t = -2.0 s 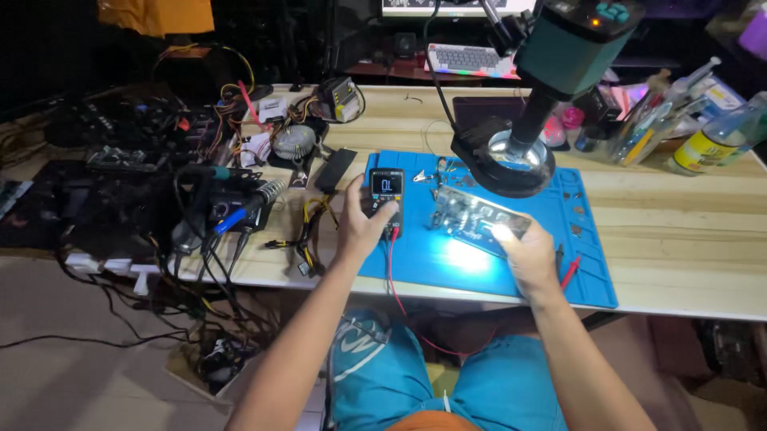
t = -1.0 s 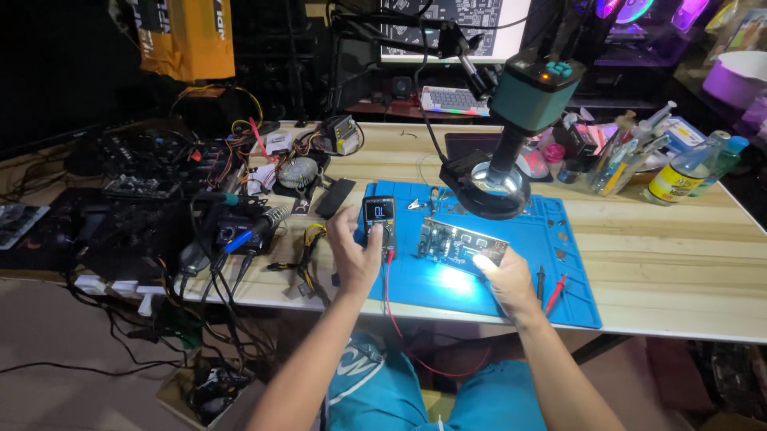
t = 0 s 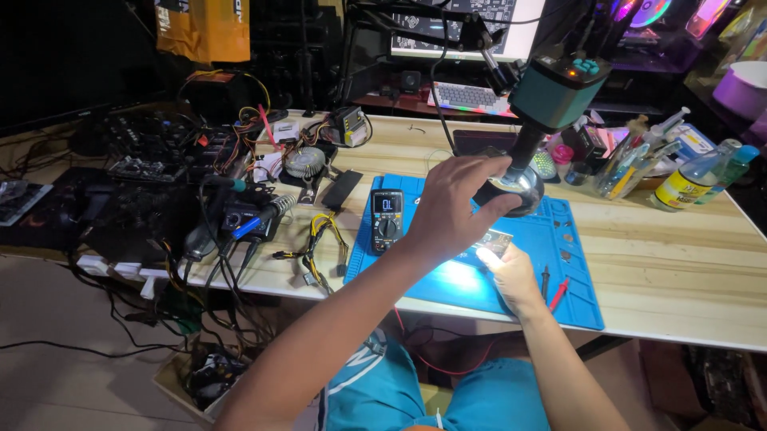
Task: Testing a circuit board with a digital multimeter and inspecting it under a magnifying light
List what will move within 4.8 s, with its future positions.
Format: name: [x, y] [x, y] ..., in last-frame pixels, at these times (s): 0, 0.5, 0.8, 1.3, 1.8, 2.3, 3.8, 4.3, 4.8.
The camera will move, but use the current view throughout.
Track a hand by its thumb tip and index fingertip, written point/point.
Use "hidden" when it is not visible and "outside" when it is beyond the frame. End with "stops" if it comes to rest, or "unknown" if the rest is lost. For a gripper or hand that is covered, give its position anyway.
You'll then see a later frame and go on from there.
left hand: [519, 201]/[510, 162] [529, 180]/[512, 145] [528, 172]/[516, 147] [527, 173]/[511, 154] [531, 175]/[509, 156] stops

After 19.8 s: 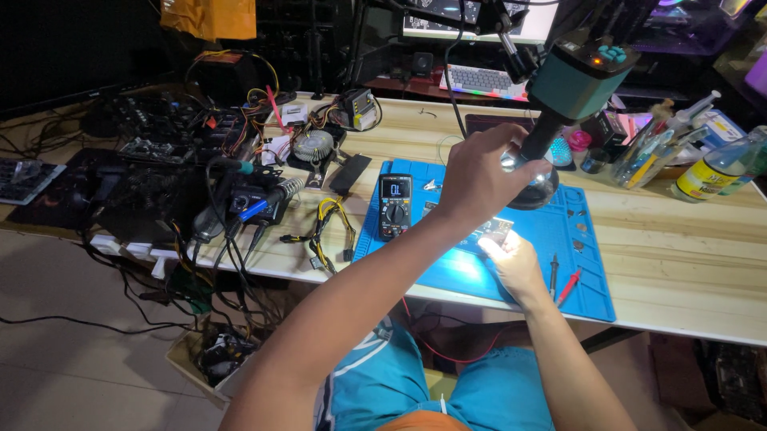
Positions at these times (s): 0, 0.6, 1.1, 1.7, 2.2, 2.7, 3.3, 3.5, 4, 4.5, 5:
circuit board: [478, 233] [479, 234] [479, 234] [480, 233] [479, 233] [480, 233] [480, 234] [482, 234] [483, 235] [490, 241] [492, 247]
right hand: [480, 239]/[482, 241] [480, 239]/[482, 241] [480, 239]/[482, 240] [481, 238]/[484, 240] [480, 237]/[484, 237] [481, 238]/[485, 235] [483, 234]/[488, 228] [490, 228]/[503, 220] [485, 228]/[501, 217] [482, 232]/[496, 220] [486, 233]/[506, 211]

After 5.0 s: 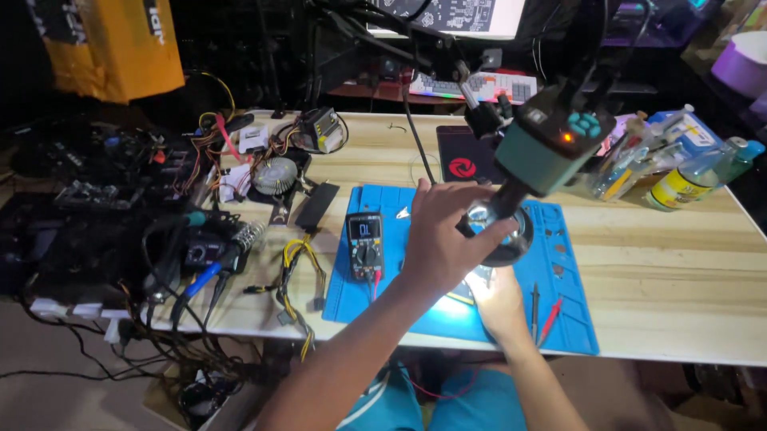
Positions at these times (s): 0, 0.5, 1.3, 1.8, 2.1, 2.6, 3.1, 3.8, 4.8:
circuit board: [467, 284] [478, 288] [475, 297] [473, 302] [472, 302] [469, 294] [422, 255] [416, 245] [467, 295]
teal digital microscope with ring light: [524, 180] [534, 180] [536, 194] [531, 190] [527, 189] [529, 176] [538, 175] [532, 176] [524, 186]
left hand: [517, 226]/[494, 197] [517, 222]/[510, 199] [525, 231]/[504, 202] [521, 225]/[511, 197] [518, 225]/[502, 201] [524, 221]/[506, 190] [515, 220]/[510, 182] [519, 219]/[515, 182] [526, 232]/[501, 191]
right hand: [461, 270]/[480, 244] [471, 300]/[487, 269] unknown

